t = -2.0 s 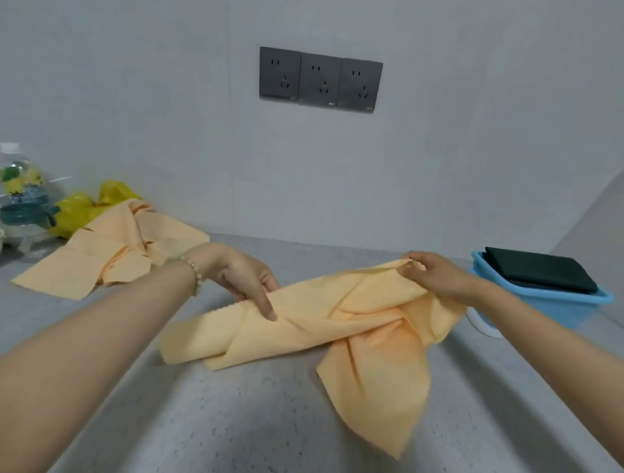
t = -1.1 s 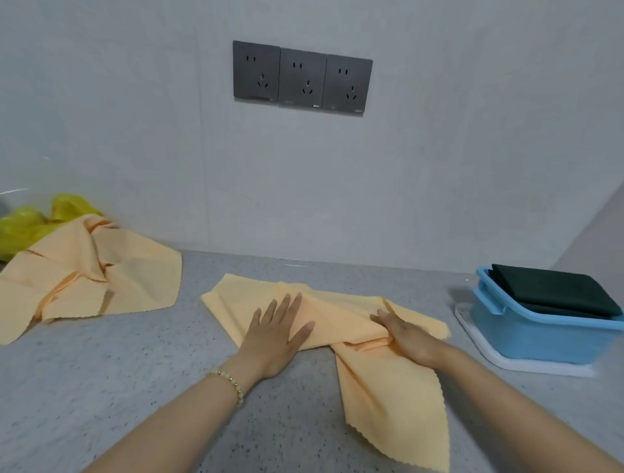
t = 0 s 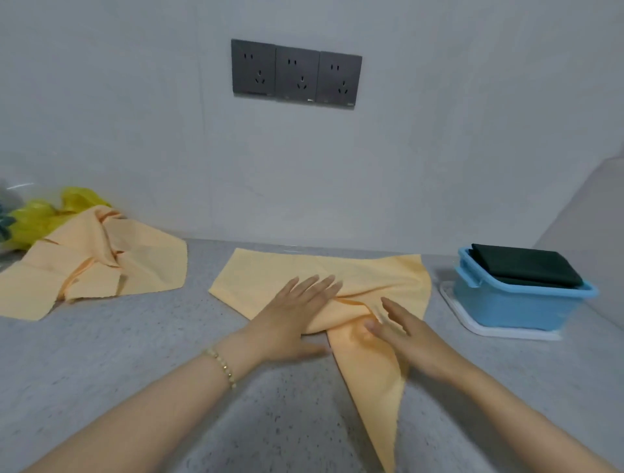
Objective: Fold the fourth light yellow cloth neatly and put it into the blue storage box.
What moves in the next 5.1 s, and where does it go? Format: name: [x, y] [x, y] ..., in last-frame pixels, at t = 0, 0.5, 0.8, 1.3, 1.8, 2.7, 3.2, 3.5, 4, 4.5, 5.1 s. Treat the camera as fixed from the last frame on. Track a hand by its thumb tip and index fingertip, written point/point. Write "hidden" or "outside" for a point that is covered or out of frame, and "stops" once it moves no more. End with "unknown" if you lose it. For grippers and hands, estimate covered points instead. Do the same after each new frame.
light yellow cloth: [341, 302] [352, 303] [349, 338] [349, 353] [337, 359] [320, 382] [325, 372] [327, 375] [326, 368] [324, 368] [315, 370]
left hand: [335, 349]/[341, 280] [362, 345]/[353, 319] [322, 426]/[314, 400] [319, 443]/[340, 384] [240, 451]/[275, 429] [267, 388]/[257, 342] [271, 369]/[261, 348] [257, 368]/[247, 370] [256, 364]/[248, 357] [283, 405]/[281, 365] [293, 410]/[282, 366]
right hand: [363, 322]/[375, 297] [439, 373]/[393, 338] outside/[417, 454] outside/[404, 444] outside/[418, 455] [387, 376]/[382, 349] [397, 367]/[397, 362] [403, 381]/[409, 384] [399, 373]/[403, 369] [300, 404]/[300, 366] [481, 410]/[486, 380]

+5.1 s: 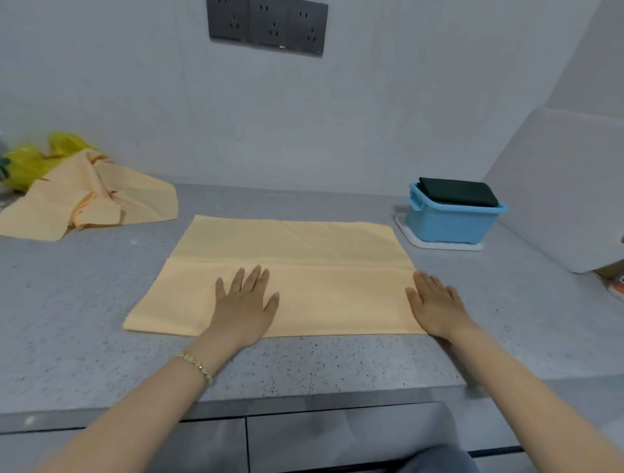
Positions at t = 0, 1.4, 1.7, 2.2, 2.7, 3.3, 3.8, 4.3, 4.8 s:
light yellow cloth: [293, 276] [298, 275] [293, 282] [297, 269] [299, 295] stops
left hand: [275, 291]/[265, 266] [261, 231]/[255, 217] [259, 224]/[252, 212] [253, 215]/[243, 214] [241, 273]/[247, 283] [247, 343]/[259, 304] [273, 272]/[275, 254] [244, 275]/[241, 253] [248, 266]/[244, 245]
right hand: [411, 287]/[418, 272] [336, 237]/[342, 220] [344, 228]/[351, 215] [360, 222]/[363, 223] [398, 306]/[384, 293] [395, 330]/[383, 316] [290, 272]/[289, 254] [355, 277]/[370, 259] [356, 276]/[364, 258]

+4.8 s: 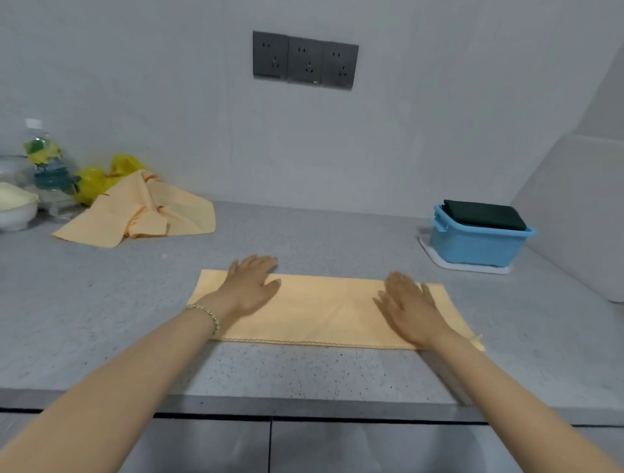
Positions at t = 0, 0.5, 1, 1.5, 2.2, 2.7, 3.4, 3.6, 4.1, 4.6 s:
light yellow cloth: [327, 310] [322, 307] [328, 302] [331, 305] [330, 307] [326, 264] [324, 263] [323, 260] [323, 265] [325, 280]
left hand: [278, 277]/[274, 258] [304, 274]/[303, 274] [297, 283]/[289, 268] [285, 304]/[301, 286] [266, 329]/[297, 312] [295, 278]/[282, 294] [297, 257]/[287, 256] [316, 265]/[312, 248] [321, 280]/[310, 257] [317, 332]/[308, 277]
right hand: [380, 292]/[388, 275] [305, 338]/[292, 321] [363, 293]/[353, 288] [383, 323]/[371, 305] [376, 331]/[359, 314] [362, 285]/[370, 298] [360, 272]/[362, 269] [331, 266]/[330, 254] [336, 278]/[345, 259] [349, 317]/[351, 281]

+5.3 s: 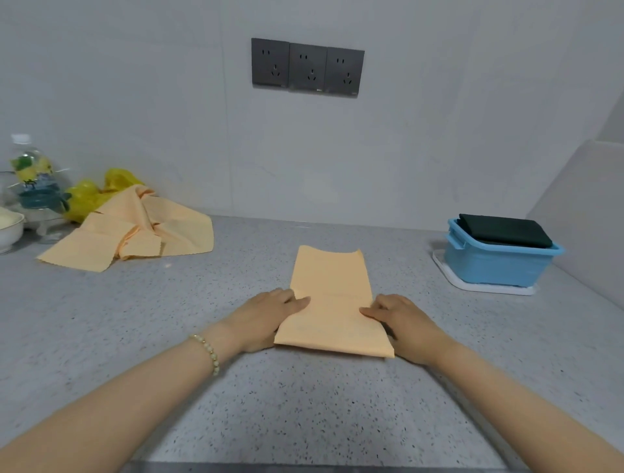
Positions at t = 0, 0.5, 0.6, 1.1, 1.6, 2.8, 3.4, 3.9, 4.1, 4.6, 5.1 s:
light yellow cloth: [331, 300] [334, 317] [335, 299] [331, 294] [332, 296] [333, 308] [336, 322] [337, 314] [339, 301] [333, 298] [333, 300]
left hand: [291, 329]/[312, 292] [298, 331]/[314, 322] [307, 302]/[292, 326] [301, 296]/[283, 309] [302, 300]/[290, 312] [340, 312]/[313, 273] [329, 359]/[323, 313] [296, 326]/[306, 309] [302, 307]/[292, 318] [301, 299]/[289, 313] [303, 290]/[307, 259]
right hand: [370, 325]/[358, 308] [375, 333]/[360, 336] [375, 317]/[372, 332] [370, 302]/[373, 314] [372, 299]/[378, 310] [348, 295]/[362, 274] [357, 363]/[354, 315] [377, 337]/[370, 321] [371, 311]/[382, 324] [364, 295]/[374, 288] [319, 292]/[318, 278]

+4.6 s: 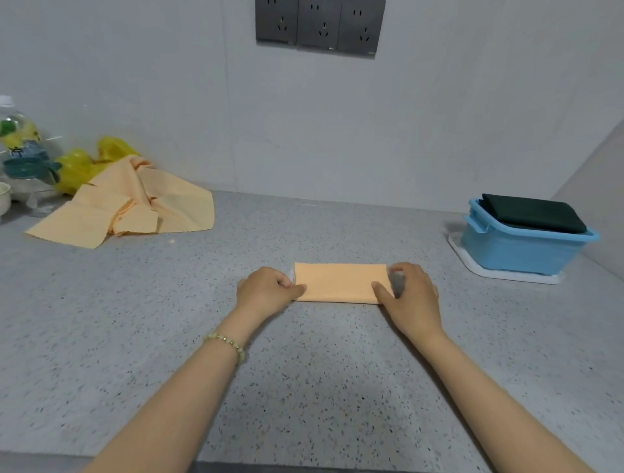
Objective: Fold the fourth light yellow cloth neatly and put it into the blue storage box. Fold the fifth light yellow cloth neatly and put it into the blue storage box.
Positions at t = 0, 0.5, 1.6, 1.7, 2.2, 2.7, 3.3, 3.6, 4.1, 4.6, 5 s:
light yellow cloth: [341, 283] [341, 285] [346, 285] [349, 283] [373, 265] [448, 228] [531, 196] [515, 213] [516, 219] [532, 211] [532, 211]
left hand: [307, 283]/[294, 298] [309, 273]/[314, 239] [327, 279]/[316, 264] [331, 277]/[314, 275] [370, 233]/[374, 258] [424, 194]/[428, 199] [501, 186]/[483, 187] [490, 203]/[485, 192] [491, 215]/[480, 203] [418, 217]/[412, 196] [229, 236]/[218, 220]
right hand: [376, 280]/[385, 272] [326, 276]/[326, 260] [400, 280]/[412, 268] [404, 288]/[419, 283] [373, 274]/[369, 264] [458, 261]/[454, 259] [576, 197]/[581, 191] [562, 215]/[551, 206] [561, 221]/[546, 212] [477, 208]/[459, 188] [299, 247]/[293, 232]

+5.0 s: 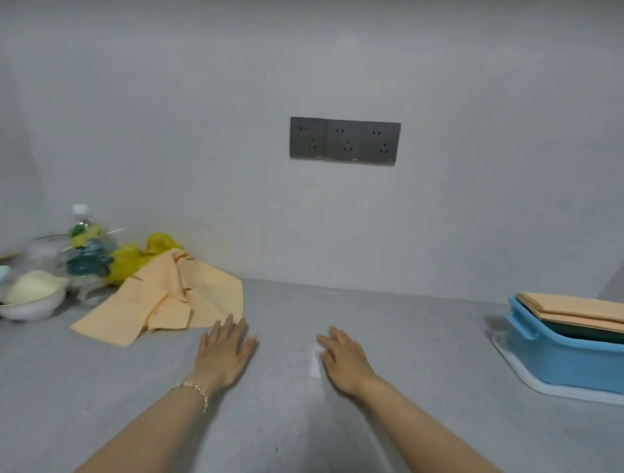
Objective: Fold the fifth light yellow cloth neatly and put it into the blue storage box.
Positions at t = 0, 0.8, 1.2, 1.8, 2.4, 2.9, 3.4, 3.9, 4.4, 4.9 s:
light yellow cloth: [168, 295] [225, 315] [328, 363] [344, 370] [347, 397] [344, 387] [319, 413] [269, 434] [278, 445] [300, 434]
left hand: [254, 336]/[244, 316] [303, 360]/[290, 344] [393, 386]/[401, 370] [299, 357]/[296, 346] [379, 379]/[330, 334] [290, 281]/[304, 265] [327, 355]/[317, 333] [296, 336]/[294, 310] [289, 351]/[286, 328] [307, 346]/[303, 314]
right hand: [324, 348]/[318, 330] [325, 338]/[322, 324] [414, 345]/[415, 332] [378, 373]/[381, 352] [395, 361]/[376, 336] [393, 385]/[385, 360] [401, 367]/[407, 351] [305, 425]/[295, 395] [329, 362]/[329, 356] [415, 320]/[415, 307]

